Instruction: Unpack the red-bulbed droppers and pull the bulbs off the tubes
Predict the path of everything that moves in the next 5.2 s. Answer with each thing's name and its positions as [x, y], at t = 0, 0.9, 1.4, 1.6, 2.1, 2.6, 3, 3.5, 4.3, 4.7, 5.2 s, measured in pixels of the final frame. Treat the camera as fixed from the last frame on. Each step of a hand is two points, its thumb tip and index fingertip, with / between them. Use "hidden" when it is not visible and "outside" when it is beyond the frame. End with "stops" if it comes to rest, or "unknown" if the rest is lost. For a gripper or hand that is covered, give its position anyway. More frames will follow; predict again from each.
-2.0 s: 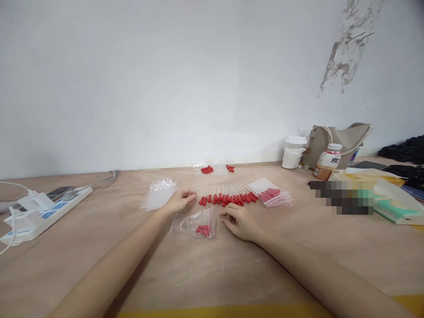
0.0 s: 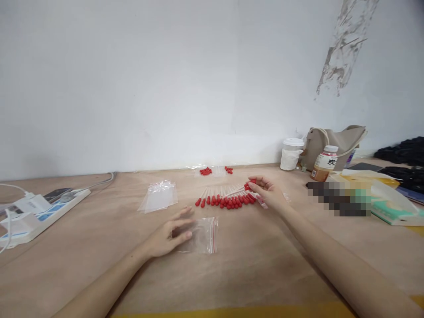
clear zip bag: [197, 236] [197, 236] [197, 236] [197, 236] [197, 236] [191, 233] [190, 240] [159, 198] [155, 203] [151, 206] [151, 206]
bunch of red-bulbed droppers: [244, 189] [212, 196] [200, 198] stops
clear zip bag: [264, 192] [264, 192] [264, 192] [264, 192] [264, 192] [264, 192] [264, 192] [264, 192] [266, 185] [208, 235] [203, 231]
bunch of red-bulbed droppers: hidden hidden hidden hidden hidden hidden hidden hidden [267, 192] [218, 242] [211, 234]
right hand: [248, 185]/[247, 180] [238, 216]/[230, 211] [239, 219]/[232, 217] [239, 219]/[232, 218] [236, 224]/[230, 224] [235, 226]/[229, 226] [240, 217]/[235, 217] [274, 187]/[278, 186] [269, 180]/[275, 185] [218, 225]/[217, 221] [225, 230]/[228, 218]

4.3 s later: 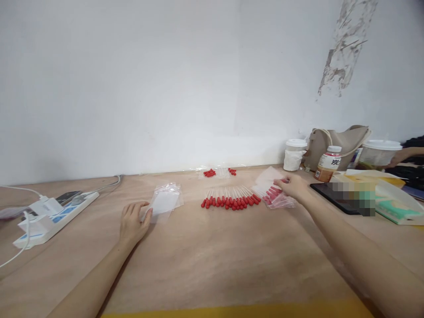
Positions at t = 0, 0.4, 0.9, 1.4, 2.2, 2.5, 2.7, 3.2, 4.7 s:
clear zip bag: [270, 185] [216, 234] [211, 230] [216, 238] [214, 240] [212, 241] stops
bunch of red-bulbed droppers: [272, 193] [225, 242] [218, 234] [222, 238] [220, 240] [218, 241] [216, 237] [216, 240] [223, 240]
left hand: [151, 209]/[149, 205] [186, 225]/[189, 216] [219, 248]/[225, 228] [231, 230]/[235, 228] [223, 228]/[225, 234] [223, 229]/[222, 236] [218, 222]/[221, 227] [201, 244]/[209, 228] [207, 249]/[216, 236]
right hand: [273, 180]/[279, 185] [225, 225]/[223, 221] [232, 230]/[234, 219] [229, 237]/[232, 220] [233, 231]/[229, 234] [232, 234]/[232, 239] [235, 238]/[233, 242] [226, 238]/[221, 236] [228, 252]/[223, 244]

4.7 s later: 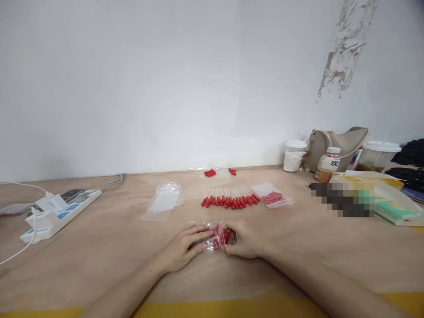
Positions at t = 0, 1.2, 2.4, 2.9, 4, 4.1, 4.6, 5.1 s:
clear zip bag: [209, 237] [208, 237] [208, 237] [208, 237] [209, 237] [209, 237] [200, 249] [197, 244]
bunch of red-bulbed droppers: [222, 238] [226, 202] [198, 200] stops
pair of red-bulbed droppers: hidden [215, 236] [215, 236] [215, 236] [225, 238] [234, 236] [243, 219] [232, 181]
left hand: [206, 246]/[215, 233] [225, 202]/[228, 209] [202, 191]/[201, 192] [200, 201]/[198, 203] [205, 254]/[212, 230] [203, 254]/[211, 231] [206, 256]/[217, 236] [193, 234]/[193, 232]
right hand: [227, 249]/[222, 241] [241, 213]/[234, 209] [239, 222]/[235, 217] [237, 224]/[233, 226] [230, 243]/[233, 236] [240, 241]/[240, 233] [249, 215]/[247, 212] [233, 184]/[229, 180]

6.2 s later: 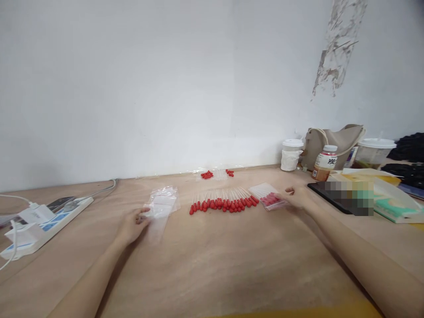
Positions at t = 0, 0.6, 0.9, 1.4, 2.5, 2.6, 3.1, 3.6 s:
clear zip bag: [175, 232] [155, 218] [149, 227] stops
clear zip bag: [269, 196] [272, 186] [225, 238] [212, 257] [210, 264] stops
bunch of red-bulbed droppers: [269, 201] [272, 190] [232, 246] [221, 259] [222, 262] [221, 262] [219, 259] [220, 259]
pair of red-bulbed droppers: hidden [277, 179] [226, 226] [212, 244] [217, 252] [217, 252] [214, 249] [215, 248]
right hand: [276, 194]/[285, 192] [280, 179]/[282, 181] [235, 216]/[237, 217] [230, 242]/[229, 228] [231, 243]/[233, 226] [233, 242]/[232, 225] [232, 236]/[231, 227] [232, 236]/[230, 239]

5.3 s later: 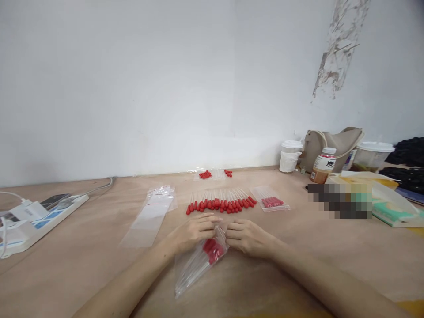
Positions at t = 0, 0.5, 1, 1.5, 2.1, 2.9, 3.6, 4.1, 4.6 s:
clear zip bag: [201, 259] [205, 262] [208, 246] [208, 247] [211, 244] [207, 243] stops
bunch of red-bulbed droppers: [214, 254] [216, 259] [218, 246] [221, 245] [233, 235] [253, 199] [240, 202] [245, 202] [245, 202]
pair of red-bulbed droppers: [208, 246] [207, 246] [212, 234] [213, 234] [208, 235] [208, 235] [208, 235] [208, 235] [213, 238]
left hand: [215, 233]/[217, 239] [198, 267]/[207, 236] [204, 251]/[212, 228] [206, 251]/[215, 230] [203, 264]/[212, 232] [197, 262]/[208, 231] [197, 261]/[208, 232] [197, 242]/[205, 228] [202, 252]/[206, 221]
right hand: [228, 242]/[230, 247] [227, 245]/[220, 246] [227, 253]/[220, 244] [230, 257]/[225, 241] [236, 229]/[236, 223] [257, 196]/[258, 191] [243, 205]/[235, 202] [237, 221]/[238, 224] [216, 244]/[219, 237]

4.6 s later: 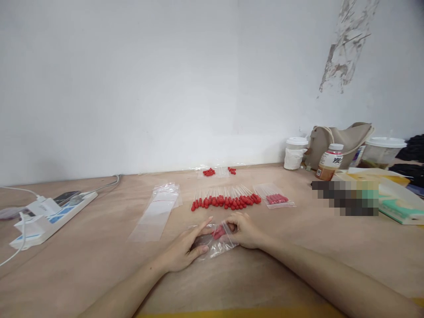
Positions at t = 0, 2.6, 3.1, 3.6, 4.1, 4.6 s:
clear zip bag: [213, 240] [207, 238] [210, 239] [200, 247] [156, 217] [151, 222]
pair of red-bulbed droppers: [218, 233] [195, 202] stops
zip bag of red-bulbed droppers: [275, 196] [275, 196] [275, 196] [275, 196] [284, 181] [218, 237]
left hand: [207, 247]/[211, 217] [206, 194]/[198, 191] [212, 240]/[217, 222] [199, 226]/[192, 230] [150, 207]/[141, 199] [207, 241]/[213, 221]
right hand: [221, 240]/[224, 233] [226, 243]/[225, 243] [224, 253]/[212, 235] [276, 197]/[285, 197] [286, 174]/[287, 179] [221, 226]/[223, 229]

